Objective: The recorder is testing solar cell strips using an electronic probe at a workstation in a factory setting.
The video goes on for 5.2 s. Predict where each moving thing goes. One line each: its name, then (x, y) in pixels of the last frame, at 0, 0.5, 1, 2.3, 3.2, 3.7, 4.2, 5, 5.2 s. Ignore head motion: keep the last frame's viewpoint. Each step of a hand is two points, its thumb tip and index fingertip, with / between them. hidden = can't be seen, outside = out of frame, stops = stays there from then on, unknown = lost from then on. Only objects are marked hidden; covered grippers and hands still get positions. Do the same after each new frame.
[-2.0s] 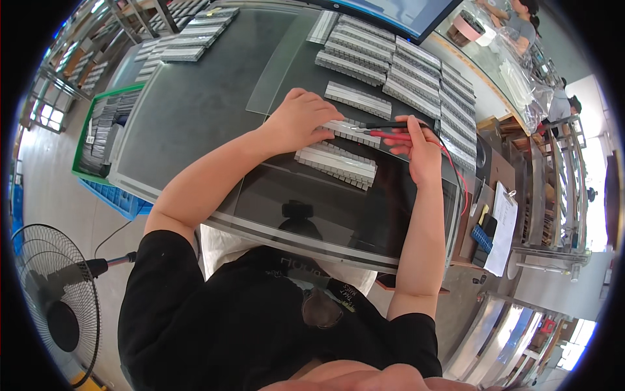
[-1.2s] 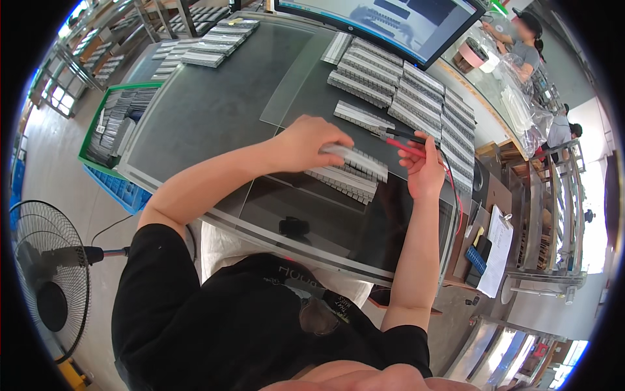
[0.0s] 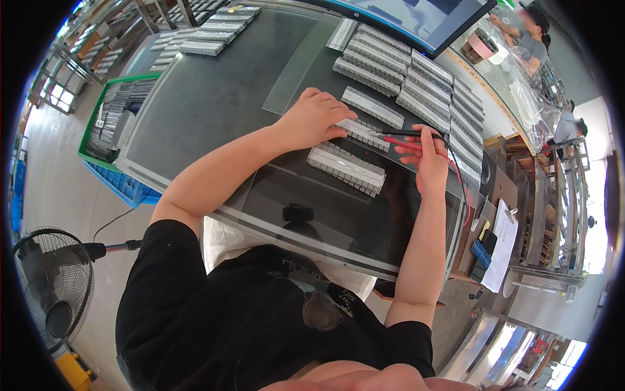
red and black test probes: (405, 139) (402, 137) (405, 134) (402, 138) (395, 137) (413, 132) (416, 132) (399, 136) (399, 137)
silver solar cell strip: (358, 132) (358, 132) (346, 169) (344, 167) (344, 167) hidden hidden hidden hidden
silver solar cell strip: (373, 107) (373, 107) (373, 107) (356, 132) (356, 132) (353, 163) (345, 167) stops
silver solar cell strip: hidden hidden hidden (374, 108) (374, 108) (374, 108) (373, 109) (360, 131) (359, 130)
left hand: (341, 133)/(353, 116) (340, 133)/(351, 117) (324, 172)/(336, 154) (340, 134)/(353, 118) (342, 136)/(355, 121) (336, 169)/(351, 148) (358, 121)/(367, 105) (341, 139)/(346, 127) (340, 139)/(350, 123)
right hand: (427, 129)/(413, 128) (424, 128)/(411, 126) (431, 128)/(415, 125) (421, 127)/(408, 128) (416, 128)/(404, 128) (436, 128)/(421, 125) (441, 129)/(427, 126) (421, 129)/(409, 127) (421, 128)/(409, 127)

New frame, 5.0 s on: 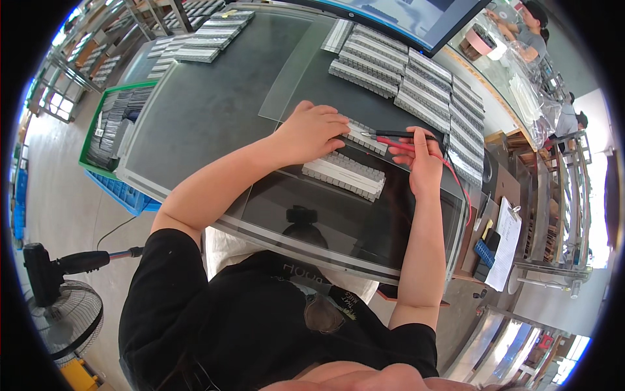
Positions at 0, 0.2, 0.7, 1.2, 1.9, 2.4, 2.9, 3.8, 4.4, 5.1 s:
red and black test probes: (398, 139) (399, 139) (404, 138) (405, 133) (400, 132) (373, 140) (376, 149) (365, 144) (371, 145) hidden
silver solar cell strip: (358, 135) (358, 135) (353, 141) (348, 175) hidden hidden hidden hidden hidden hidden
stack of silver solar cell strips: (343, 176) (343, 176) (343, 176) (347, 179) (355, 181) (359, 189) (366, 198) (345, 191) (183, 138) (191, 129)
left hand: (339, 144)/(344, 131) (339, 144)/(348, 127) (343, 147)/(347, 126) (333, 184)/(348, 155) (339, 190)/(344, 164) (342, 189)/(355, 168) (345, 198)/(361, 173) (319, 195)/(345, 174) (177, 147)/(184, 119) (181, 138)/(192, 114)
right hand: (420, 130)/(409, 129) (420, 130)/(409, 129) (427, 130)/(414, 129) (431, 127)/(417, 125) (427, 126)/(415, 123) (397, 131)/(388, 127) (400, 143)/(390, 136) (394, 139)/(377, 132) (400, 138)/(383, 133) unknown

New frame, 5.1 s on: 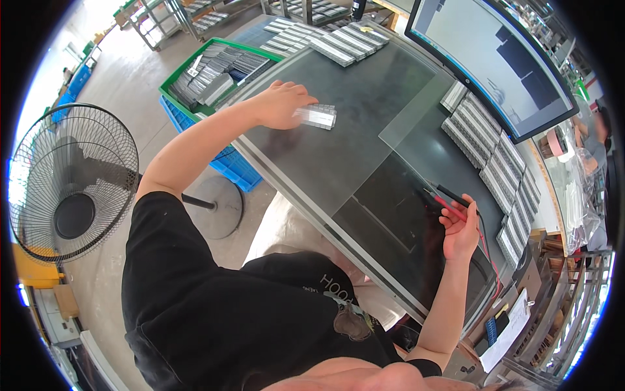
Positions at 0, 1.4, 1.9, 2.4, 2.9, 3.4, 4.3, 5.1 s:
stack of silver solar cell strips: (311, 115) (317, 117) (320, 119) (324, 117) (325, 116) (327, 116) (309, 111) (317, 105)
left hand: (296, 118)/(314, 103) (306, 125)/(335, 102) (312, 126)/(341, 105) (316, 123)/(344, 104) (323, 124)/(347, 103) (326, 124)/(349, 104) (277, 112)/(306, 91) (307, 111)/(319, 99)

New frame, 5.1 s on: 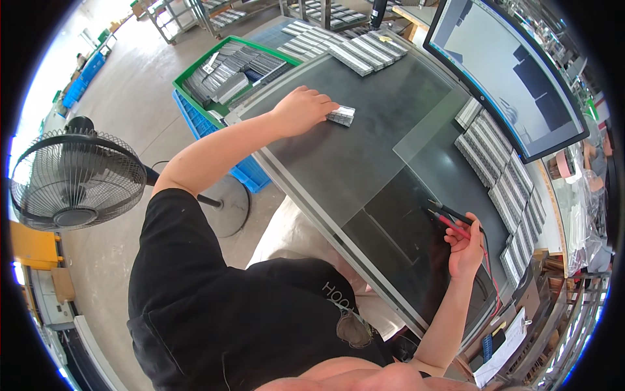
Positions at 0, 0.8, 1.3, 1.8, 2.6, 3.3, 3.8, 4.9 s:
red and black test probes: (454, 220) (453, 222) (454, 221) (453, 223) (451, 223) (449, 223) (442, 213) (445, 192)
stack of silver solar cell strips: (333, 113) (333, 92) (331, 90) (338, 77) (342, 67) stops
left hand: (322, 119)/(335, 107) (318, 96)/(347, 82) (318, 97)/(336, 82) (327, 79)/(336, 74) (309, 65)/(310, 52) (320, 66)/(321, 48) (447, 284)/(471, 288) (478, 339)/(495, 336)

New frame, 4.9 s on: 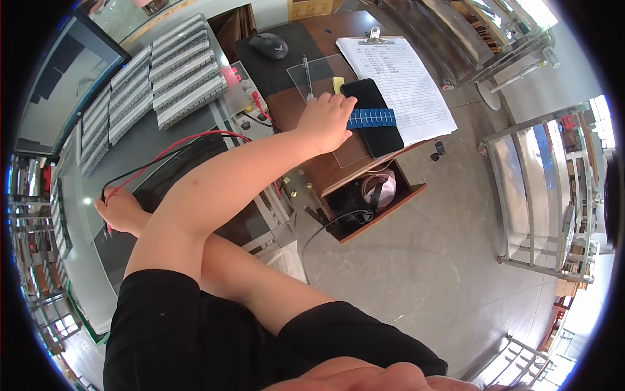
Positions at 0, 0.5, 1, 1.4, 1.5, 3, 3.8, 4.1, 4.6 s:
red and black test probes: (105, 210) (107, 211) (108, 210) (108, 213) (103, 210) (115, 202) (119, 199) (121, 197) (120, 170)
blue solar cell strip: (369, 118) (351, 77) (327, 79) (334, 72) (315, 82) stops
stack of silver solar cell strips: (95, 158) (95, 158) (95, 158) (95, 158) (95, 158) (91, 163) (80, 203) (79, 204) (61, 230)
left hand: (345, 132)/(352, 102) (335, 98)/(333, 72) (318, 93)/(310, 73) (324, 94)/(323, 70) (285, 97)/(293, 68) (105, 159)/(100, 147) (105, 190)/(93, 172) (107, 186)/(98, 167) (108, 200)/(95, 183)
right hand: (100, 199)/(106, 204) (101, 206)/(109, 209) (101, 199)/(106, 205) (99, 202)/(105, 207) (108, 204)/(114, 197) (109, 182)/(113, 188) (113, 177)/(116, 182) (116, 175)/(118, 180) (116, 147)/(119, 153)

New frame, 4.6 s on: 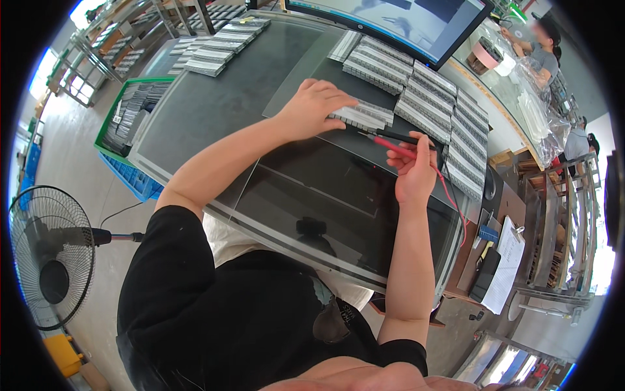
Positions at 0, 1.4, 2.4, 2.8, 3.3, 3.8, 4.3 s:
silver solar cell strip: (352, 118) (336, 170) (336, 170) (336, 170) hidden hidden hidden
silver solar cell strip: hidden hidden (352, 144) (353, 144) (337, 170) stops
silver solar cell strip: hidden hidden (350, 126) (350, 126) (350, 126) (345, 132) (343, 139)
left hand: (340, 126)/(354, 104) (345, 122)/(352, 99) (335, 148)/(345, 128) (336, 148)/(344, 128) (317, 177)/(327, 155) (327, 145)/(329, 120) (326, 145)/(330, 126)

